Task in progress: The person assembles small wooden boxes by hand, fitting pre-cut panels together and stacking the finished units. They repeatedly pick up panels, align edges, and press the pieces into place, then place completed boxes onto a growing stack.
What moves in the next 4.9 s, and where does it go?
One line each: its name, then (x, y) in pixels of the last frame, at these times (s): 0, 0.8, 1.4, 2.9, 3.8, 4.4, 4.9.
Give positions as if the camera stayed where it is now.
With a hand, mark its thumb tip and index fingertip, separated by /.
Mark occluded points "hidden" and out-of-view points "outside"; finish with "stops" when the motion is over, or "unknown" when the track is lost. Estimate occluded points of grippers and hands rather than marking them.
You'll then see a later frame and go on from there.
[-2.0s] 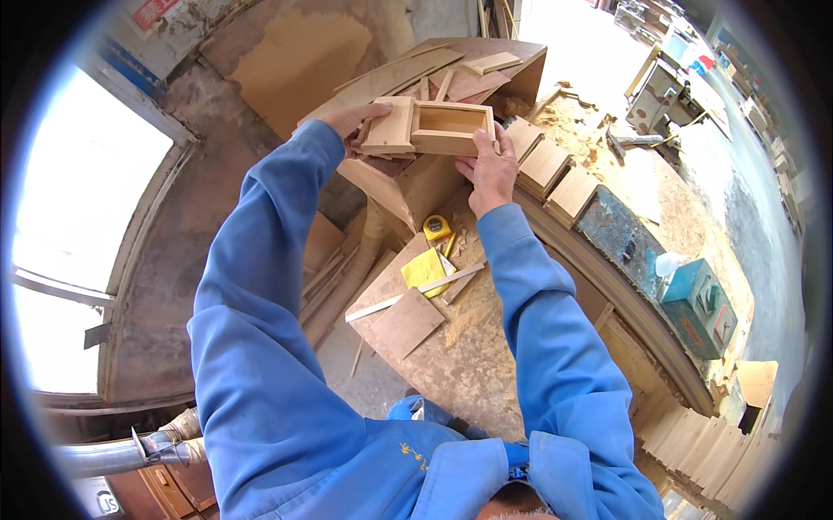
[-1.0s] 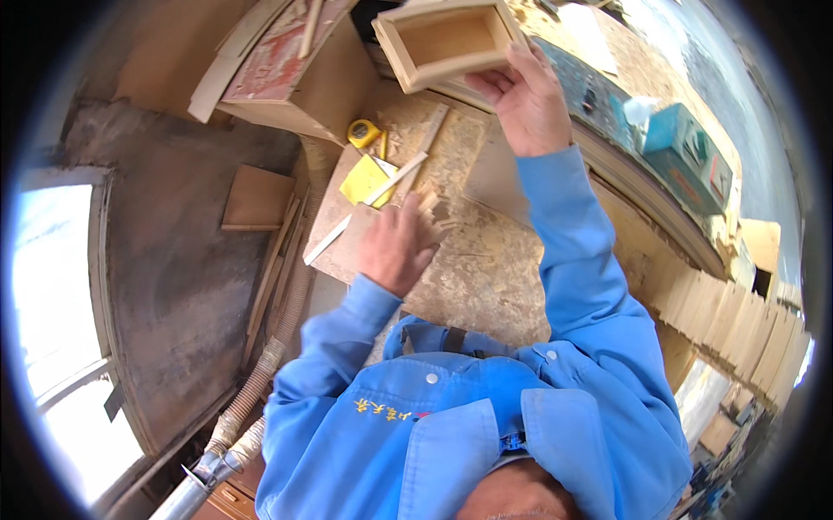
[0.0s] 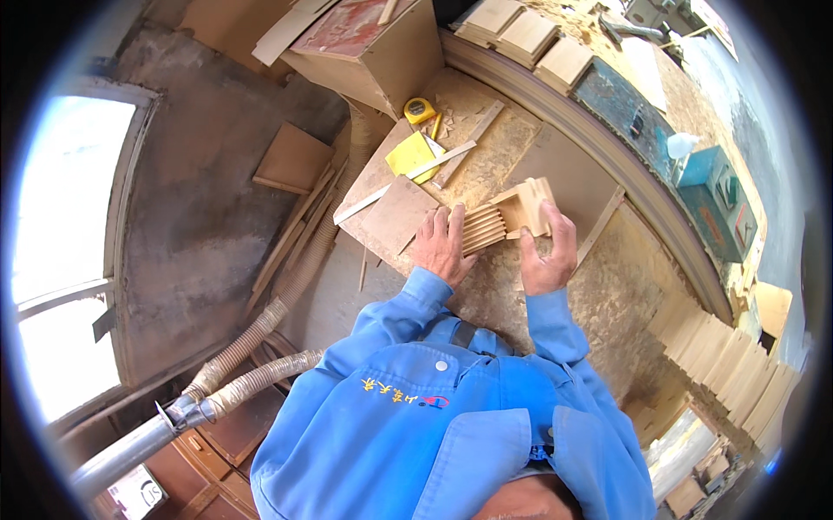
small wooden box: (523, 209) (526, 225) (528, 225) (527, 224) (513, 224) stops
stack of thin wooden panels: (480, 229) (369, 153) (390, 153) (393, 145) (386, 148) (393, 143) (381, 143)
yellow notepad: (415, 156) (415, 156) (415, 156) (415, 156) (415, 156) (445, 118) (435, 137)
left hand: (474, 254)/(460, 206) (373, 157)/(349, 147) (386, 150)/(379, 146) (389, 144)/(380, 128) (397, 178)/(367, 128) (399, 172)/(372, 122) (390, 166)/(361, 127)
right hand: (520, 236)/(537, 205) (549, 236)/(563, 212) (548, 239)/(563, 214) (553, 234)/(560, 214) (435, 148)/(426, 135) (461, 115)/(458, 107) (419, 111)/(416, 99)

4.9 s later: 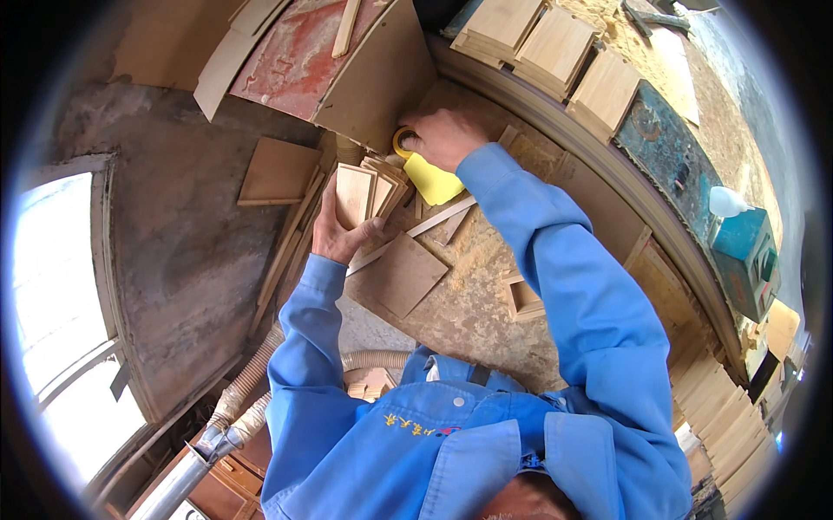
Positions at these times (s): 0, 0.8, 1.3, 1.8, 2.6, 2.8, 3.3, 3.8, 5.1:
stack of thin wooden panels: (368, 194) (375, 191) (398, 176) (402, 173) (400, 160) (399, 166) stops
yellow notepad: (433, 179) (464, 204) (474, 203) (474, 197) (477, 182) (471, 165) (502, 145) (560, 191) (443, 211)
yellow tape measure: (406, 142) (428, 165) (441, 149) (447, 153) (457, 154) stops
long thin pale wooden strip: (414, 233) (414, 233) (414, 233) (414, 233) (414, 233) (414, 233) (414, 233) (403, 222) (263, 274)
left hand: (382, 222)/(341, 170) (389, 216)/(339, 168) (411, 203)/(360, 150) (410, 213)/(364, 152) (415, 190)/(359, 151) (413, 202)/(357, 157) (403, 239)/(382, 219) (432, 213)/(427, 207) (257, 296)/(250, 290)
right hand: (410, 143)/(405, 123) (439, 167)/(417, 156) (454, 171)/(443, 155) (451, 160)/(440, 140) (492, 148)/(485, 132) (494, 142)/(487, 125) (530, 154)/(531, 141) (580, 204)/(577, 187) (464, 210)/(476, 182)

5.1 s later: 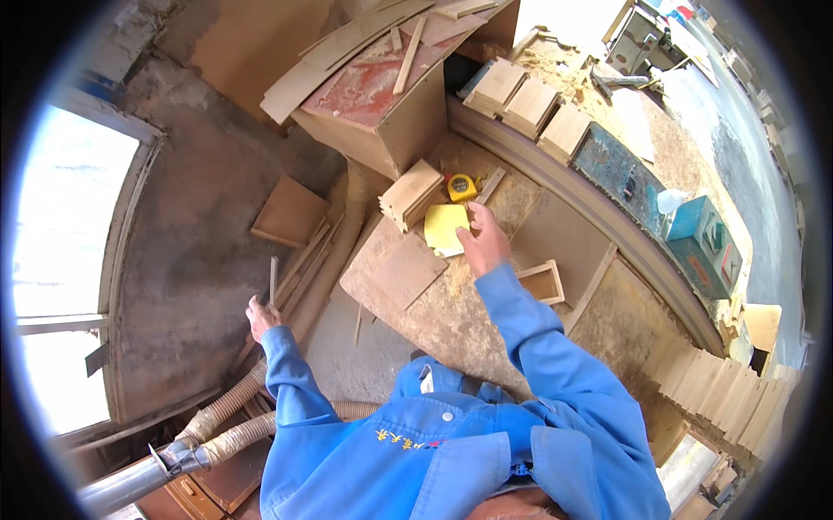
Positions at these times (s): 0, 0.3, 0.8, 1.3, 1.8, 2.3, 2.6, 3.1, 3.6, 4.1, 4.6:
small wooden box: (540, 283) (540, 283) (525, 287) (544, 288) (554, 272) (555, 269) (562, 265) (562, 262) (559, 260) (569, 263) (568, 257)
wooden sliding lid panel: (565, 130) (565, 130) (565, 130) (565, 130) (565, 130) (563, 125) (553, 171) (507, 225) (504, 231) (523, 234) (556, 254)
left hand: (265, 300)/(260, 293) (318, 222)/(314, 205) (443, 151)/(438, 118) (472, 243)/(470, 219) (576, 129)/(563, 103) (577, 125)/(577, 92) (568, 164)/(562, 145) (485, 204)/(487, 215) (491, 202)/(489, 213) (514, 205)/(509, 218) (538, 237)/(532, 224)
right hand: (462, 230)/(472, 210) (513, 261)/(521, 237) (549, 301)/(561, 293) (563, 300)/(565, 289) (566, 289)/(567, 289) (564, 283)/(566, 280) (572, 278)/(576, 274) (577, 282)/(572, 279) (576, 283)/(571, 282) (583, 287)/(579, 285) (582, 285)/(579, 283)

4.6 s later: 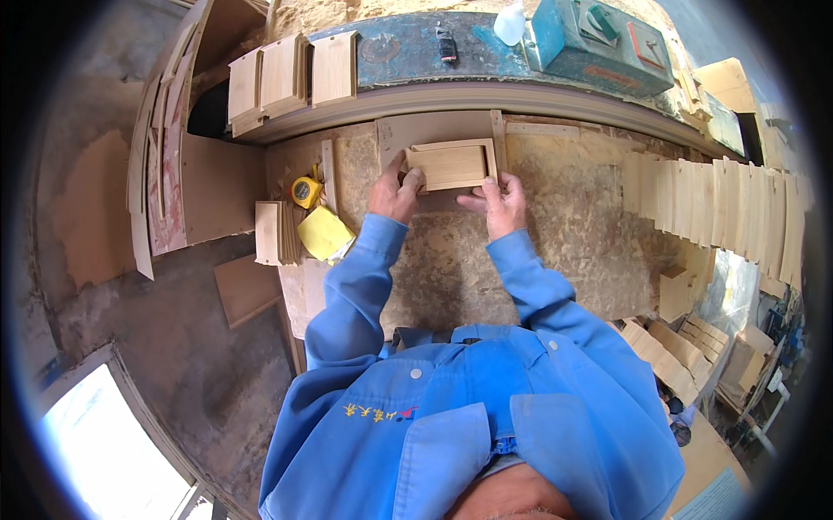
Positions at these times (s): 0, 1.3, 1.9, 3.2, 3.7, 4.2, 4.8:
small wooden box: (452, 165) (456, 129) (458, 130) (482, 170) (486, 219) (507, 132) (459, 117)
wooden sliding lid panel: (445, 165) (454, 130) (457, 131) hidden hidden hidden hidden
left hand: (410, 168)/(400, 157) (452, 154)/(413, 123) (454, 156)/(414, 123) (472, 231)/(450, 196) (464, 206)/(458, 176) (484, 126)/(483, 128) (432, 110)/(435, 115)
right hand: (490, 177)/(490, 174) (476, 141)/(490, 127) (480, 139)/(494, 128) (507, 178)/(510, 147) (515, 205)/(482, 190) (544, 131)/(524, 136) (495, 107)/(480, 129)

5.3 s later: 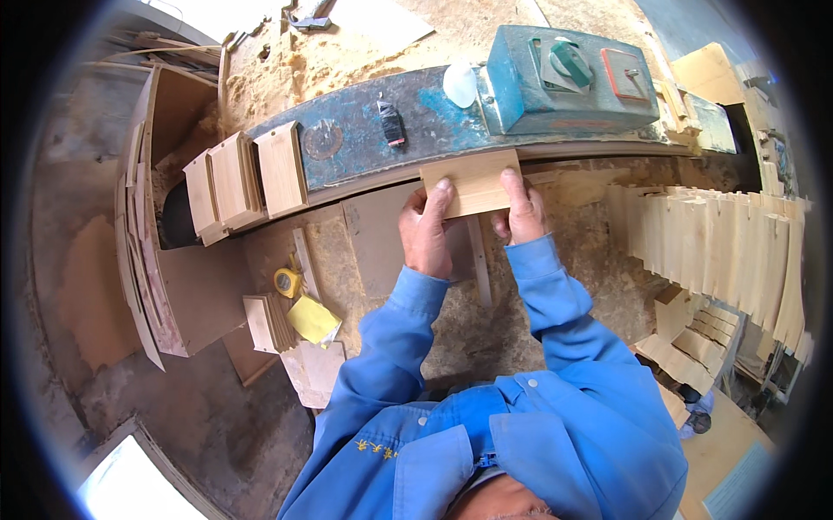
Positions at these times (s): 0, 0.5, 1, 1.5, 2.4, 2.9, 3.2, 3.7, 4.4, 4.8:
small wooden box: (472, 183) (416, 198) (460, 247) (445, 262) (431, 223) (434, 204) (440, 207) (444, 210) (441, 202) (439, 220)
wooden sliding lid panel: hidden hidden hidden hidden (431, 223) (434, 204) (440, 207) (444, 210) (441, 202) (439, 220)
left hand: (441, 185)/(443, 183) (388, 204)/(393, 194) (433, 286)/(402, 225) (411, 275)/(411, 251) (444, 262)/(406, 231) (439, 243)/(409, 213) (447, 247)/(419, 218) (451, 250)/(419, 221) (441, 231)/(416, 203) (433, 236)/(422, 213)
right hand: (508, 169)/(495, 190) (449, 186)/(445, 190) (499, 257)/(498, 197) (479, 238)/(471, 212) (457, 265)/(460, 231) (446, 236)/(457, 208) (456, 239)/(465, 213) (462, 243)/(472, 217) (458, 231)/(465, 207) (460, 250)/(466, 224)

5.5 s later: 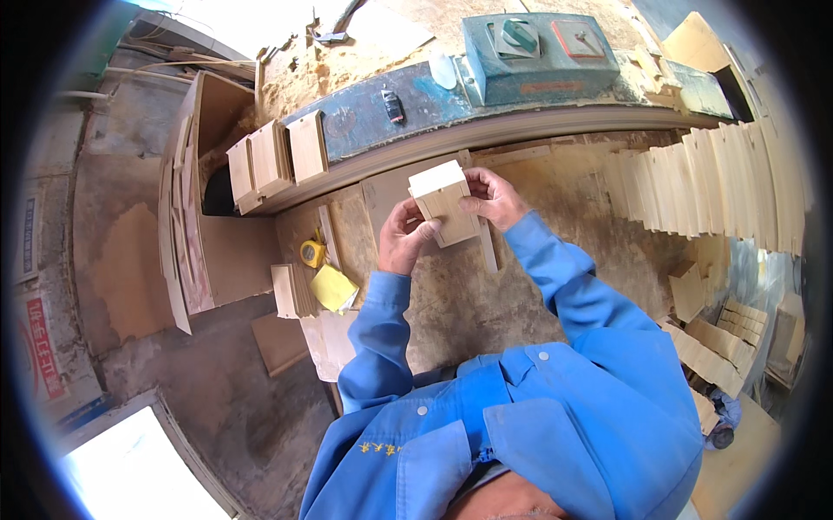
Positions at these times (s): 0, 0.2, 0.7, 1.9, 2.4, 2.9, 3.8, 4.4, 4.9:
small wooden box: (444, 204) (438, 193) (436, 186) (448, 226) (433, 205) (430, 199) (430, 176) (434, 176) (432, 169)
wooden sliding lid panel: (448, 212) (438, 193) (436, 186) hidden hidden (432, 202) (430, 176) (434, 176) (432, 169)
left hand: (437, 222)/(426, 198) (421, 193)/(423, 188) (415, 182)/(423, 180) (427, 243)/(410, 207) (414, 232)/(391, 206) (402, 209)/(385, 190) (430, 202)/(393, 184) (435, 204)/(396, 181) (433, 196)/(396, 174)
right hand: (458, 201)/(455, 176) (447, 177)/(448, 172) (445, 167)/(450, 170) (464, 223)/(460, 181) (469, 198)/(467, 193) (477, 209)/(482, 205) (454, 181)/(466, 170) (458, 178)/(466, 171) (458, 173)/(466, 163)

